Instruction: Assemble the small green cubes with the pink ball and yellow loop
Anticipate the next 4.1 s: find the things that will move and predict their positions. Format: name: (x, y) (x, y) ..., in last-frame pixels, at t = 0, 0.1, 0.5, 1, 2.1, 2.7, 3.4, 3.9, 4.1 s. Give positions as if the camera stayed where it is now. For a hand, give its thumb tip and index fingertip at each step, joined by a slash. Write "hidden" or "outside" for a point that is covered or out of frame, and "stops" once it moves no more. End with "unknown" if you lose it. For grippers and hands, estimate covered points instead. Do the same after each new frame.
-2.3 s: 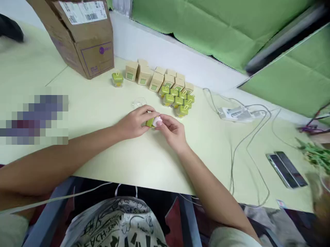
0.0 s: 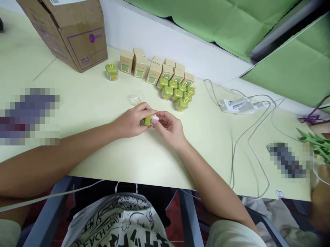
green cube lid with loop: (148, 121) (148, 120) (149, 121) (149, 119) (149, 120) (150, 115) (152, 112) stops
left hand: (149, 122)/(160, 115) (149, 122)/(160, 114) (150, 123)/(162, 114) (153, 124)/(163, 112) (153, 124)/(162, 112) (154, 123)/(157, 105) (158, 114)/(159, 108) stops
right hand: (151, 122)/(152, 116) (152, 121)/(151, 115) (153, 121)/(151, 113) (154, 121)/(152, 112) (153, 122)/(150, 110) (154, 118)/(153, 109) (156, 119)/(156, 110) (156, 118)/(157, 108) (158, 116)/(157, 109)

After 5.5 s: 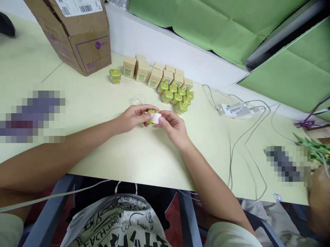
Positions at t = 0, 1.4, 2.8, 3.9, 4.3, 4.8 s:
green cube lid with loop: (152, 116) (157, 115) (153, 115) (153, 116) (151, 115) (159, 117)
left hand: (157, 115)/(160, 112) (154, 113)/(150, 113) (153, 113)/(147, 114) (153, 115)/(147, 115) (150, 113)/(146, 114) (144, 107)/(142, 94)
right hand: (159, 120)/(157, 114) (160, 118)/(159, 112) (156, 121)/(154, 111) (154, 124)/(155, 111) (162, 116)/(158, 111) (162, 114)/(161, 110)

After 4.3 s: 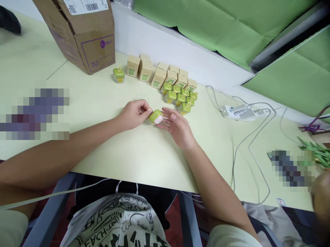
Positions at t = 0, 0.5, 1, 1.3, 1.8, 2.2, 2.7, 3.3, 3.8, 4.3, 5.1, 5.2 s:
green cube lid with loop: (155, 115) (162, 117) (165, 115) (157, 119) (156, 121) (153, 113) (130, 74) stops
clear plastic cube base: (141, 97) (141, 101) (155, 122) (155, 125) (155, 127) (153, 118) (129, 80) stops
green cube lid: (186, 108) (186, 108) (186, 108) (186, 108) (186, 108) (186, 108) (186, 108) (186, 107) (163, 116) (152, 114) (166, 112) (168, 113)
clear plastic cube base: (183, 112) (183, 112) (183, 112) (183, 112) (183, 112) (183, 112) (183, 112) (181, 111) (156, 118) (146, 116) (141, 105) (141, 105)
yellow loop: hidden hidden hidden hidden hidden hidden hidden hidden (167, 115) (160, 113) hidden hidden
left hand: (153, 113)/(149, 113) (147, 106)/(145, 93) (155, 131)/(159, 112) (154, 130)/(159, 112) (154, 130)/(158, 117) (152, 120)/(159, 101) (147, 131)/(146, 135) (150, 127)/(150, 130) (155, 132)/(160, 113) (154, 124)/(156, 113) (143, 110)/(144, 99) (145, 110)/(146, 96)
right hand: (166, 117)/(162, 111) (166, 115)/(164, 110) (162, 122)/(170, 113) (154, 126)/(160, 117) (155, 129)/(156, 120) (152, 117)/(152, 110) (126, 74)/(129, 74) (180, 103)/(187, 99) (155, 115)/(161, 113) (156, 114)/(156, 113) (168, 113)/(169, 108) (167, 115)/(169, 108)

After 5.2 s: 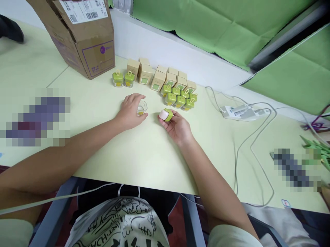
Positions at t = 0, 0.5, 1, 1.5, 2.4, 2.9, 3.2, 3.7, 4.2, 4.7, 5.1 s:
green cube lid: (168, 115) (163, 115) (160, 116) (161, 116) (162, 117) (167, 114) (165, 115) (165, 115) (157, 119) stops
pink ball: (163, 115) (156, 117) (153, 118) (152, 122) (154, 117) (152, 122) (152, 118) (152, 114) hidden hidden hidden
left hand: (145, 113)/(146, 99) (157, 121)/(159, 114) (155, 121)/(159, 118) (153, 123)/(157, 123) (156, 122)/(157, 116) (149, 124)/(155, 122) (151, 121)/(154, 117) (151, 117)/(157, 106) (160, 126)/(164, 113) stops
right hand: (168, 117)/(169, 110) (160, 117)/(159, 108) (157, 122)/(156, 108) (154, 120)/(154, 113) (158, 119)/(155, 112) (166, 113)/(167, 107) (162, 115)/(163, 108) (164, 113)/(165, 108) (162, 116)/(155, 113) (163, 115)/(162, 116) (162, 116)/(161, 117)

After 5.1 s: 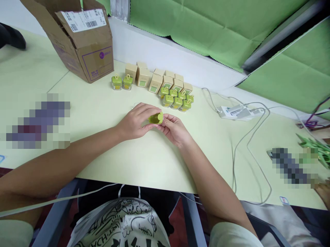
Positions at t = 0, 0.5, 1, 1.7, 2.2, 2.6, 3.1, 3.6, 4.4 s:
left hand: (159, 126)/(162, 114) (158, 124)/(159, 113) (154, 123)/(157, 117) (151, 119)/(153, 120) (152, 119)/(154, 118) (147, 118)/(148, 120) (142, 119)/(145, 120) (144, 121)/(146, 121) (155, 127)/(148, 128)
right hand: (160, 117)/(159, 118) (161, 115)/(159, 115) (155, 121)/(153, 116) (153, 122)/(151, 116) (161, 118)/(159, 118) (161, 118)/(158, 118) (161, 119)/(157, 118) stops

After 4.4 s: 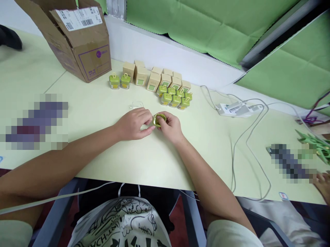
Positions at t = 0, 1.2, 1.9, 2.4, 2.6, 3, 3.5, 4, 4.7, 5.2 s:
green cube lid: (159, 121) (159, 116) (159, 115) (161, 116) (158, 123) (134, 98) (136, 101) (138, 104) (147, 118) (148, 121)
yellow loop: hidden (138, 120) (138, 120) hidden hidden hidden (140, 123) (147, 120) (160, 115) (154, 114)
left hand: (153, 126)/(146, 127) (172, 144)/(180, 146) (177, 153)/(186, 151) (156, 128)/(159, 111) (155, 130)/(168, 116) (143, 102)/(138, 88) (142, 106)/(141, 93) (143, 110)/(144, 97) (148, 122)/(156, 114) (150, 122)/(156, 116)
right hand: (157, 117)/(155, 119) (159, 113)/(155, 115) (159, 111)/(155, 114) (159, 111)/(163, 110) (153, 116)/(157, 113) (139, 129)/(138, 118) (142, 126)/(138, 125) (145, 126)/(140, 129) (162, 116)/(162, 115) (156, 117)/(153, 113)

